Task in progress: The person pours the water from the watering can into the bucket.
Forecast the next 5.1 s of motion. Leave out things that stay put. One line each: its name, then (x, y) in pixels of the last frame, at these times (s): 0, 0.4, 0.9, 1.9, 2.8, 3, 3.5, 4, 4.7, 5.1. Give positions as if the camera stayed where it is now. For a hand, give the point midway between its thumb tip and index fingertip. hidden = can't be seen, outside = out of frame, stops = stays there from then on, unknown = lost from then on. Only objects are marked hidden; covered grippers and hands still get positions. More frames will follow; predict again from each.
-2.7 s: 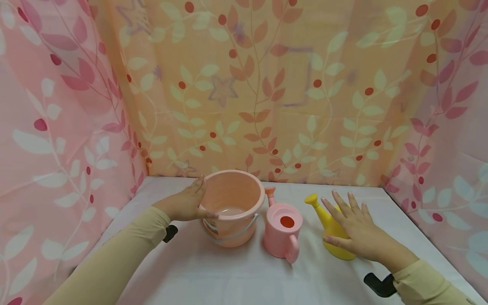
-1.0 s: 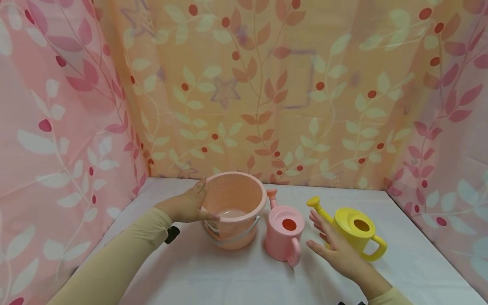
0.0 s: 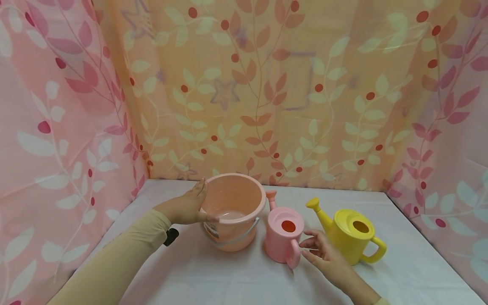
pink watering can: (283, 235) (283, 235) (284, 235) (286, 236) (289, 236) (290, 236) (295, 237) (301, 239) (306, 242) (307, 242)
right hand: (300, 243) (294, 249) (289, 258) (296, 259) (304, 255) (304, 252) (312, 249) (320, 248) (327, 247) (329, 246)

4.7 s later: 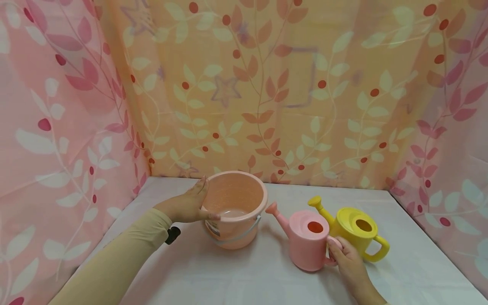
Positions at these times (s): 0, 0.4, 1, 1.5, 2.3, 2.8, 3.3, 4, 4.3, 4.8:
pink watering can: (308, 241) (309, 241) (316, 238) (321, 230) (318, 214) (311, 206) (305, 203) (301, 198) stops
right hand: (329, 246) (331, 245) (339, 240) (350, 234) (343, 214) (335, 203) (327, 198) (322, 192) (315, 187) (314, 188)

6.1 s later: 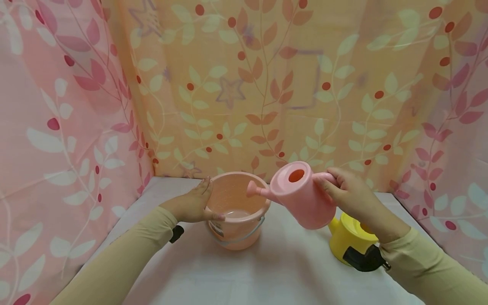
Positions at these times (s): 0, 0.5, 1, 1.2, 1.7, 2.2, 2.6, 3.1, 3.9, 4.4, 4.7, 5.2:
right hand: (317, 186) (315, 186) (315, 185) (315, 184) (314, 184) (312, 184) (311, 184) (309, 183) (308, 183) stops

